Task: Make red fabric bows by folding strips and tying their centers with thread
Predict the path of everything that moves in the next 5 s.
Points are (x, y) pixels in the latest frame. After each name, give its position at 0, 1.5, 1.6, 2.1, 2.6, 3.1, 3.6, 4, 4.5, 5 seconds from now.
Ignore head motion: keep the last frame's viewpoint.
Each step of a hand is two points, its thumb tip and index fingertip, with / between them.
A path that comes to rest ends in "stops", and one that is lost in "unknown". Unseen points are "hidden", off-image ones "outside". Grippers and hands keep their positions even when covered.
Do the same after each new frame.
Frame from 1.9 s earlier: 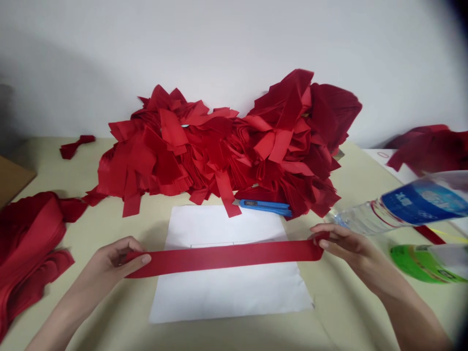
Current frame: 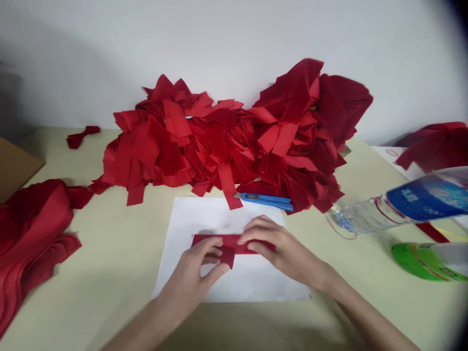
left hand: (222, 260)/(223, 242) (216, 253)/(219, 238) (217, 262)/(219, 246) (224, 276)/(220, 254) (223, 275)/(216, 251) (225, 274)/(217, 250) (225, 270)/(220, 248) (224, 268)/(222, 248) (223, 267)/(222, 247) (222, 269)/(227, 250)
right hand: (252, 242)/(239, 245) (249, 251)/(244, 250) (245, 255)/(240, 253) (243, 253)/(238, 253) (243, 253)/(238, 253) (243, 252)/(238, 252) (243, 251)/(237, 251) (242, 250)/(237, 249) (235, 247)/(228, 242) (241, 248)/(236, 241)

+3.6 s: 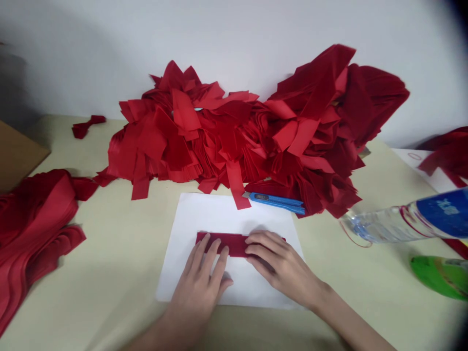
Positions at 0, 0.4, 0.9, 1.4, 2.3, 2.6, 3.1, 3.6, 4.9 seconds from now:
left hand: (232, 273)/(227, 250) (230, 271)/(229, 250) (229, 270)/(229, 249) (228, 272)/(234, 252) (232, 272)/(234, 252) (230, 271)/(233, 252) (231, 272)/(233, 251) (230, 270)/(233, 251) (226, 266)/(238, 257)
right hand: (251, 255)/(245, 255) (251, 254)/(245, 253) (243, 251)/(236, 245) (250, 252)/(245, 244) (288, 263)/(279, 254) (288, 263)/(280, 254) (288, 261)/(281, 249) (284, 260)/(281, 252) (247, 251)/(240, 248)

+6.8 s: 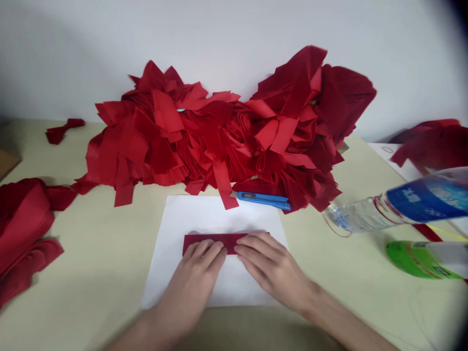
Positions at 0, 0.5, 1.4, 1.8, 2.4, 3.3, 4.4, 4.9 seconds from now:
left hand: (213, 263)/(227, 254) (218, 231)/(226, 242) (218, 239)/(224, 244) (225, 236)/(225, 246) (221, 235)/(229, 238) (235, 242)/(234, 244) (227, 251)/(229, 263) (227, 247)/(225, 262)
right hand: (248, 254)/(236, 249) (235, 255)/(228, 251) (232, 237)/(231, 244) (231, 238)/(231, 243) (262, 240)/(261, 237) (239, 237)/(237, 244) (237, 258)/(236, 258) (235, 250)/(233, 255)

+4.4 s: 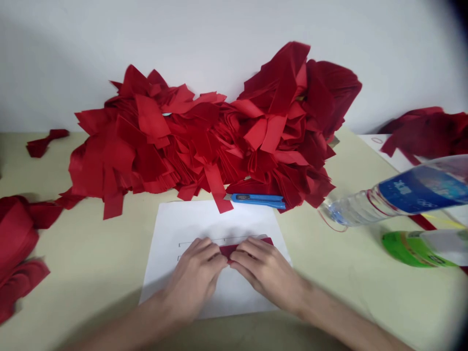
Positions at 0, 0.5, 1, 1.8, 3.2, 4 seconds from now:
left hand: (222, 258)/(225, 270) (222, 253)/(220, 269) (214, 246)/(218, 258) (214, 242)/(217, 251) (216, 258)/(221, 262) (221, 251)/(218, 258)
right hand: (232, 263)/(232, 263) (230, 256)/(228, 260) (231, 244)/(227, 251) (233, 242)/(224, 232) (235, 252)/(231, 253) (229, 248)/(233, 248)

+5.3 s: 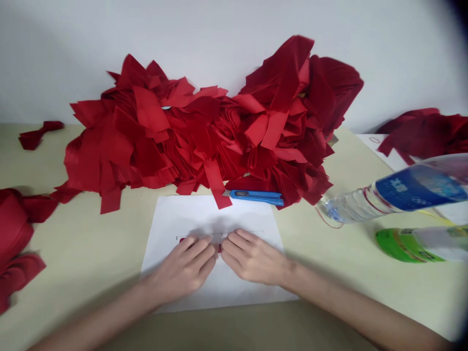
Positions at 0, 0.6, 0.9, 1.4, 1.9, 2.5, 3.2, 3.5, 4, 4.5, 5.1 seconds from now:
red fabric strip: (220, 248) (220, 247) (220, 247) (222, 247) (221, 244) (223, 243) (226, 243) (227, 242) (225, 239) stops
left hand: (210, 255)/(212, 258) (214, 246)/(217, 253) (215, 246)/(221, 246) (223, 248)/(226, 253) (218, 255)/(224, 260) (214, 243)/(217, 253) (215, 245)/(221, 253) (217, 243)/(222, 252) (216, 239)/(220, 248) (214, 238)/(218, 247) (211, 252)/(221, 249)
right hand: (227, 250)/(231, 255) (222, 250)/(225, 248) (224, 245)/(226, 247) (244, 234)/(238, 227) (252, 238)/(246, 228) (228, 244)/(225, 245) (230, 242)/(224, 244) (232, 240)/(227, 245) (251, 222)/(248, 219) (257, 216)/(254, 218) (262, 233)/(264, 233)

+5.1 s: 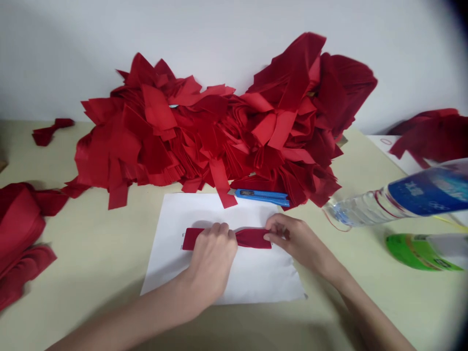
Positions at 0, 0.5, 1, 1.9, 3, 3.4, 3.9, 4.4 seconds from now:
left hand: (216, 251)/(226, 249) (218, 240)/(222, 249) stops
right hand: (268, 234)/(270, 234) (266, 230)/(267, 230) (250, 236)/(245, 225) (234, 239)/(230, 240) (234, 239)/(230, 242) (246, 234)/(240, 227) (237, 244)/(232, 235) (231, 240)/(229, 244)

